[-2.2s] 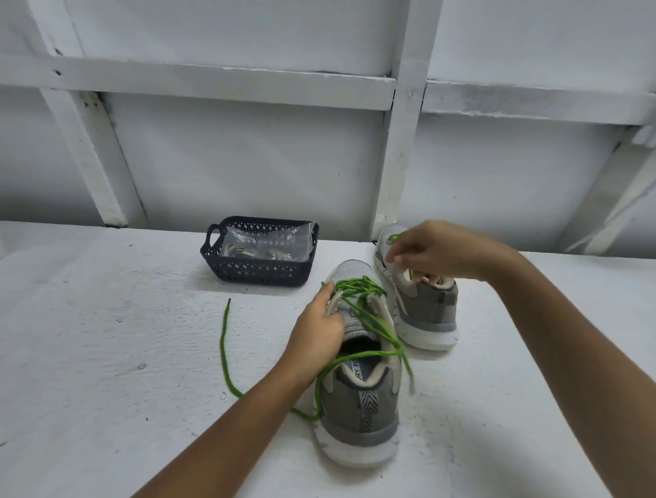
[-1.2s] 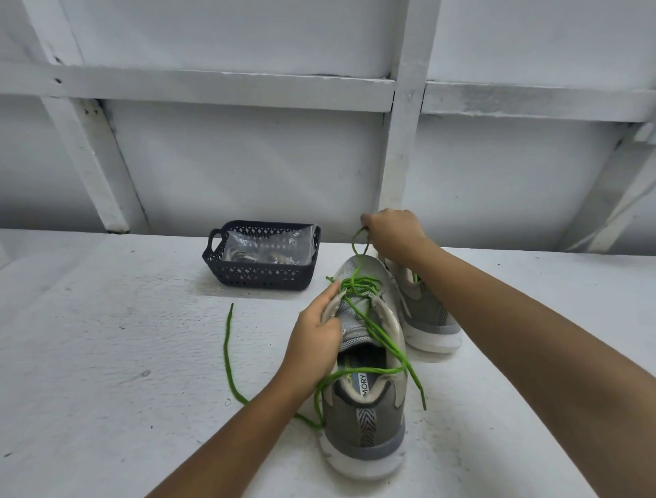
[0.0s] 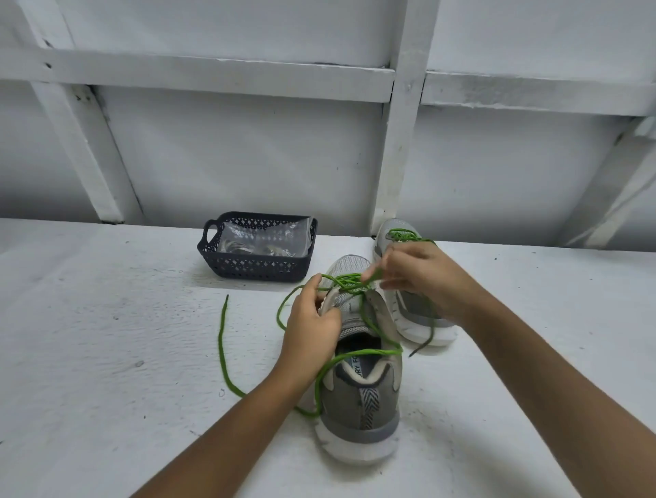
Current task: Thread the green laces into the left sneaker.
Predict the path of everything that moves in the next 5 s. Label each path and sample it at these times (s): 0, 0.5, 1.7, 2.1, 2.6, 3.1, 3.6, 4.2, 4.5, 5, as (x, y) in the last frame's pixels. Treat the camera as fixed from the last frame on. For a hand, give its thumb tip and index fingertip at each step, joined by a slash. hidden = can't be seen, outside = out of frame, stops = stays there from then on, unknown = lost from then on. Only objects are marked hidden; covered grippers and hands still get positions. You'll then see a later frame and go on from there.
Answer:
green shoelace: (359, 293) (358, 297) (354, 298) (365, 315) (366, 316) (370, 323) (355, 296) stops
left hand: (332, 305)/(321, 268) (332, 307)/(323, 270) (333, 307)/(329, 270) (344, 295)/(344, 277) (332, 280)/(337, 284) (342, 285)/(332, 267) (334, 304)/(332, 270) (347, 295)/(348, 281) (336, 292)/(346, 288) (337, 282)/(339, 285)
right hand: (378, 265)/(378, 281) (356, 281)/(369, 295) (348, 284)/(356, 290) (352, 279)/(350, 278) (344, 288)/(351, 291) (347, 290)/(355, 302) (358, 305)/(365, 315) (354, 313)/(367, 323) (352, 316)/(363, 323) (363, 322)/(374, 333)

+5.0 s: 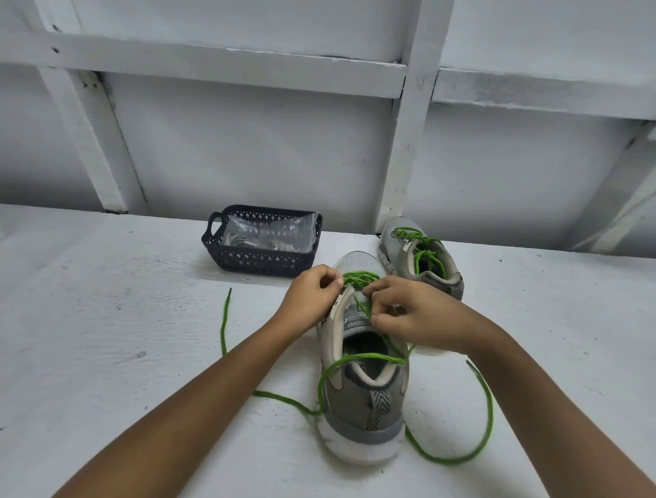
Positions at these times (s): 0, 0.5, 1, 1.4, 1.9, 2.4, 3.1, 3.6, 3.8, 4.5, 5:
green shoelace: (362, 298) (360, 298) (358, 300) (359, 302) (361, 292) (369, 307) (365, 306) (367, 299) (364, 281) stops
left hand: (342, 279)/(343, 282) (345, 274)/(348, 286) (334, 293)/(332, 268) (331, 295)/(336, 273) (354, 282)/(350, 279) (336, 296)/(343, 290) (335, 295)/(342, 282) (342, 299)/(347, 280) (365, 285)/(350, 262) (291, 172)/(309, 174) (348, 221)/(359, 228)
right hand: (367, 319)/(379, 331) (367, 325)/(376, 337) (375, 330)/(387, 337) (379, 338)/(386, 346) (365, 287)/(378, 307) (343, 294)/(360, 297) (351, 294)/(367, 303) (354, 286)/(362, 294) (391, 197)/(383, 203) (368, 252)/(353, 266) (374, 256)/(366, 273)

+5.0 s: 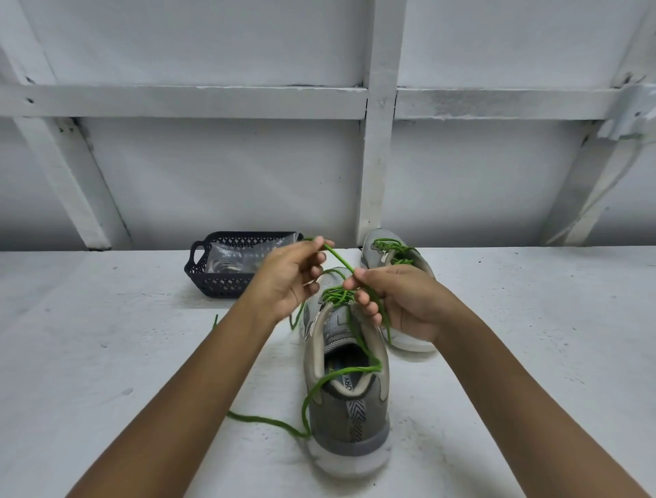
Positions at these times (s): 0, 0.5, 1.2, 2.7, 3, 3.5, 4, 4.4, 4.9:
green shoelace: (339, 294) (346, 295) (346, 292) (348, 295) (350, 292) (340, 301) (353, 301) (342, 297) (349, 296)
left hand: (323, 239)/(333, 245) (348, 269)/(340, 293) (345, 314)/(354, 301) (345, 310)/(365, 314) (344, 300)/(344, 303) (251, 260)/(253, 261) (350, 299)/(342, 291) (306, 259)/(316, 278) (341, 282)/(337, 282)
right hand: (349, 271)/(342, 288) (383, 283)/(371, 284) (364, 287)/(365, 282) (361, 298)/(354, 302) (347, 299)/(346, 311) (359, 301)/(354, 319) (361, 298)/(360, 298) (360, 297)/(366, 302) (360, 297)/(364, 304)

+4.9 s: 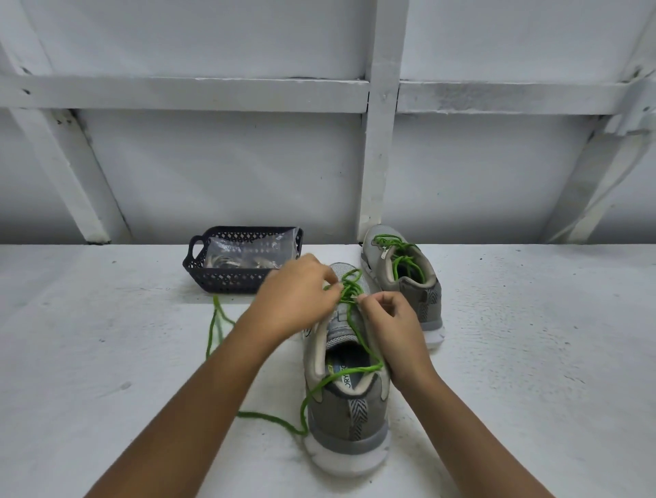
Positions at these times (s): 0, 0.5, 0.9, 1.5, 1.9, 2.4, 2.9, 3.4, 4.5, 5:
green shoelace: (348, 293) (343, 294) (345, 298) (351, 300) (350, 301) (348, 308) (363, 314) (339, 315) (333, 292) (334, 292)
left hand: (340, 278)/(337, 278) (313, 271)/(304, 285) (336, 278)/(335, 282) (349, 304)/(351, 312) (346, 309)/(349, 319) (347, 313)/(354, 320) (367, 345)/(370, 318) (330, 282)/(335, 282) (327, 273)/(336, 285) (319, 280)/(330, 288)
right hand: (360, 294)/(364, 300) (360, 294)/(364, 299) (361, 293)/(363, 289) (359, 296)/(354, 291) (358, 295)/(349, 295) (348, 312)/(340, 295) (359, 295)/(356, 296) (376, 322)/(372, 342) (365, 194)/(358, 215) (366, 196)/(361, 199)

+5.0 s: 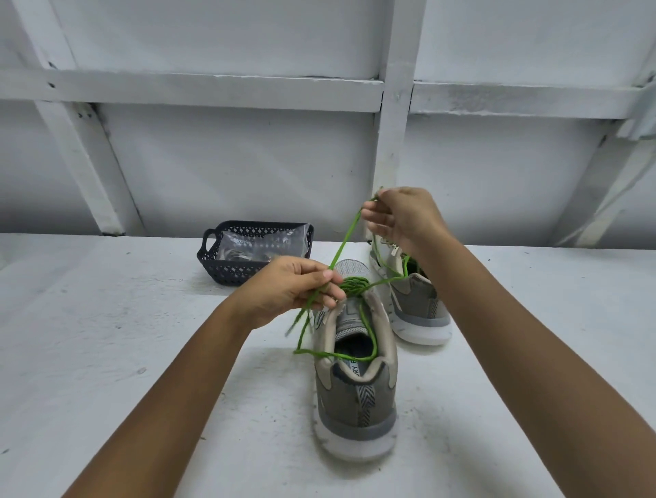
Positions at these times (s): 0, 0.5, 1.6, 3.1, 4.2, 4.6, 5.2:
left hand: (332, 274)/(343, 282) (317, 286)/(329, 286) (332, 288)/(332, 283) (337, 312)/(341, 311) (325, 314)/(340, 296) (326, 310)/(339, 298) (330, 314)/(346, 309)
right hand: (379, 193)/(375, 196) (376, 205)/(368, 208) (344, 298)/(343, 306) (345, 293)/(340, 298) (390, 283)/(384, 289) (370, 247)/(355, 245) (339, 301)/(359, 304)

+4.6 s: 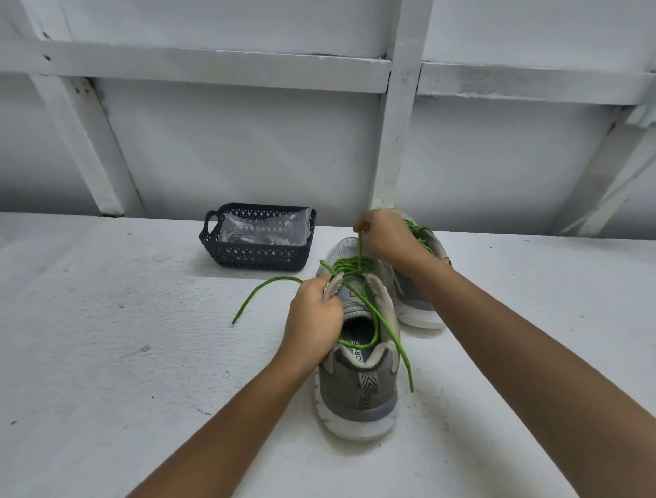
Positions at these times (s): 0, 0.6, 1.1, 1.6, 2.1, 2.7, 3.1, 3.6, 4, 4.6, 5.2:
green shoelace: (352, 272) (344, 273) (353, 274) (346, 274) (350, 272) (341, 272) (343, 271) (345, 271) (349, 275) (353, 273) (383, 251)
left hand: (328, 292)/(342, 281) (332, 296)/(348, 292) (332, 292)/(336, 273) (334, 293)/(343, 276) (336, 291)/(342, 281) (341, 278)/(331, 272) (330, 282)/(339, 274) (332, 273)/(337, 276) (341, 282)/(343, 273) (340, 287)/(343, 269) (397, 267)/(406, 281)
right hand: (373, 231)/(358, 229) (342, 284)/(362, 287) (389, 253)/(402, 267) (346, 278)/(353, 282) (369, 276)/(376, 289) (345, 279)/(347, 273) (350, 280)/(342, 282) (345, 288)/(357, 299) (352, 301)/(356, 309) (360, 292)/(363, 303) (364, 194)/(359, 183)

